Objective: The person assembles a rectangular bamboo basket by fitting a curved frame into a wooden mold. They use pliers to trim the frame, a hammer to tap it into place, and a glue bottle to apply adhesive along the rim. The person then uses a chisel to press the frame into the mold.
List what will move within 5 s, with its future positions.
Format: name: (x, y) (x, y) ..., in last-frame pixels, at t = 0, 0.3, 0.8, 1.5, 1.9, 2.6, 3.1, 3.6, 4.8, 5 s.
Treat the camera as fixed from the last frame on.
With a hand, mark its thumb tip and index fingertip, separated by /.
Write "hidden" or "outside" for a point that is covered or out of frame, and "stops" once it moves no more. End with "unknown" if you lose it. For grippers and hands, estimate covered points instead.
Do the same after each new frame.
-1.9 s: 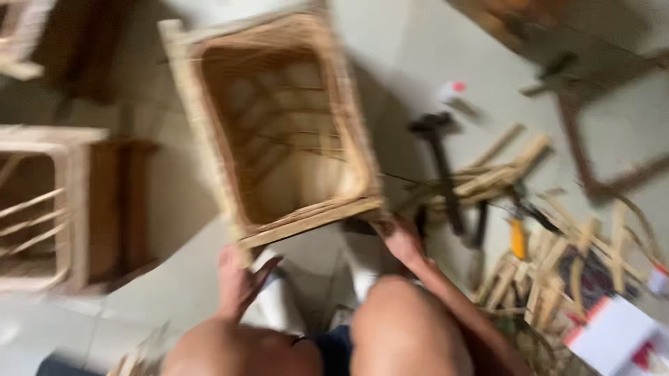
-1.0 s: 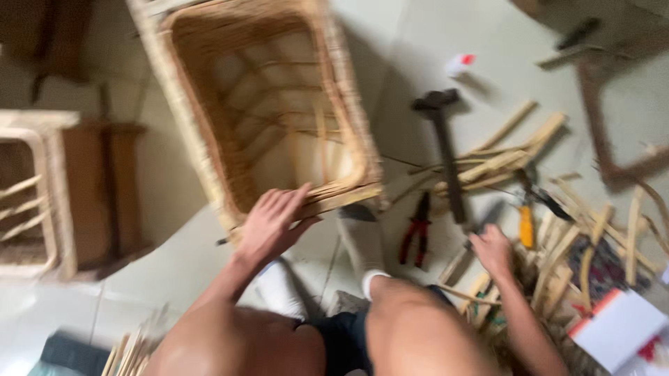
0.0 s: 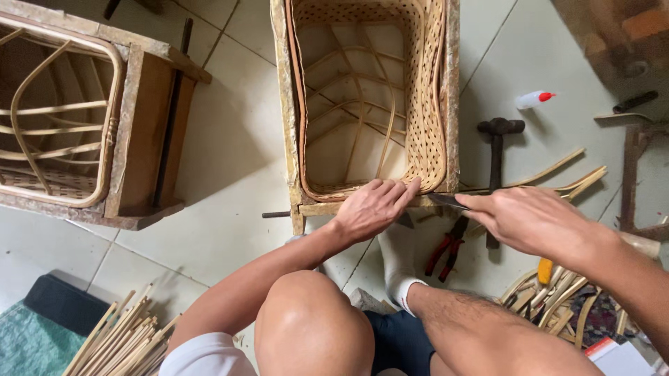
long knife with dark blade and wooden handle: (528, 217) (507, 233) (496, 234) (391, 238) (392, 236) (383, 228) (277, 83) (193, 54) outside outside
left hand: (393, 205)/(415, 175) (394, 202)/(415, 173) (396, 202)/(415, 175) (291, 187)/(286, 169) (311, 192)/(286, 161) (317, 194)/(285, 162) (320, 182)/(275, 154) (314, 182)/(280, 151) (304, 108)/(252, 74) (302, 114)/(253, 76)
right hand: (471, 218)/(459, 200) (466, 223)/(455, 198) (470, 226)/(458, 196) (354, 243)/(342, 212) (347, 232)/(344, 211) (363, 234)/(339, 198) (316, 129)/(313, 114) (274, 89)/(280, 84) outside outside

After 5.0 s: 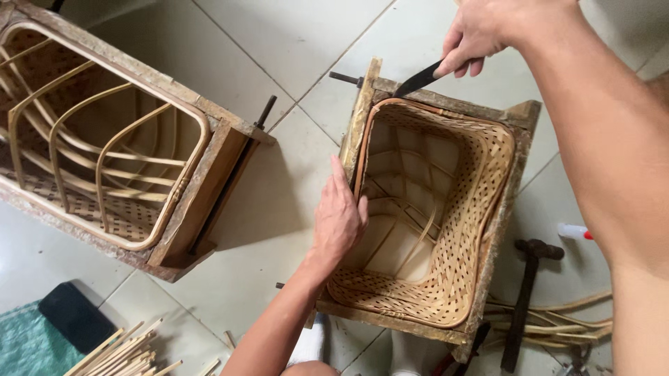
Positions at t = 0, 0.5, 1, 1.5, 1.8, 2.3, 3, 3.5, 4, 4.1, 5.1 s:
long knife with dark blade and wooden handle: (470, 50) (643, 150) (648, 130) (639, 126) (601, 127) (583, 121) (585, 120) (576, 121) (560, 73) (565, 69) (578, 115)
left hand: (363, 200)/(328, 158) (386, 186)/(353, 140) (430, 126)/(416, 93) (427, 123)/(419, 93) (415, 100)/(422, 88) (419, 103)/(441, 77) (429, 129)/(437, 106) (432, 130)/(439, 106) (430, 128)/(433, 106) (430, 127)/(434, 105) (419, 129)/(403, 100)
right hand: (441, 73)/(451, 68) (560, 143)/(568, 144) (558, 134)/(565, 141) (561, 134)/(566, 131) (522, 127)/(527, 131) (525, 122)/(534, 130) (513, 124)/(518, 127) (500, 121)/(511, 126) (485, 100)/(493, 103) (489, 102)/(497, 108) (509, 118)/(526, 119)

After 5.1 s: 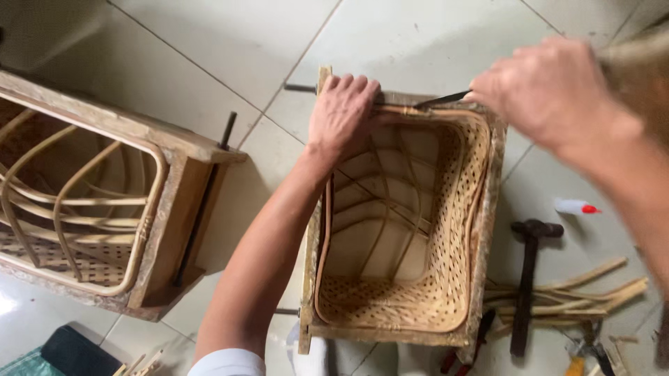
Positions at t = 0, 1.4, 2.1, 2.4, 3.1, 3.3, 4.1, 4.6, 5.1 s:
long knife with dark blade and wooden handle: (549, 79) (544, 272) (610, 360) outside outside outside outside outside outside
left hand: (389, 119)/(366, 91) (501, 266)/(437, 205) (488, 267)/(447, 206) (490, 262)/(451, 204) (333, 220)/(293, 191) (357, 256)/(329, 227) (379, 349)/(388, 323) (346, 343)/(349, 321) (328, 337)/(344, 320)
right hand: (475, 95)/(495, 92) (493, 237)/(503, 253) (549, 303)/(559, 306) outside/(517, 352) (509, 371)/(508, 349) outside/(486, 353) outside/(481, 360) outside/(424, 357) outside/(500, 351)

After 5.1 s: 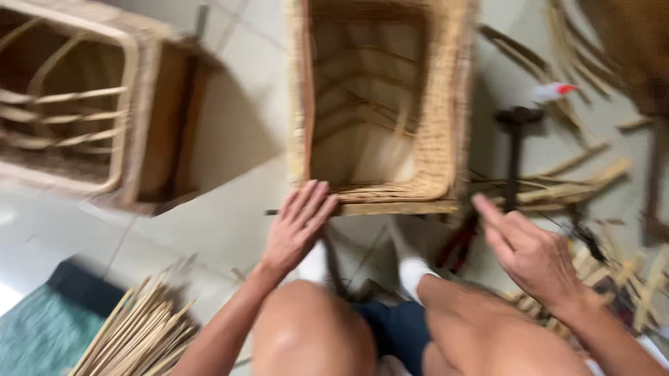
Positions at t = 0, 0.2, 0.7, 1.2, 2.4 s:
long knife with dark blade and wooden handle: (523, 261) (526, 286) (490, 314) (518, 294) (519, 273)
right hand: (490, 233)/(484, 199) (522, 254)/(526, 247) (483, 284)/(500, 270) (520, 274)/(544, 264) (468, 327)/(481, 319)

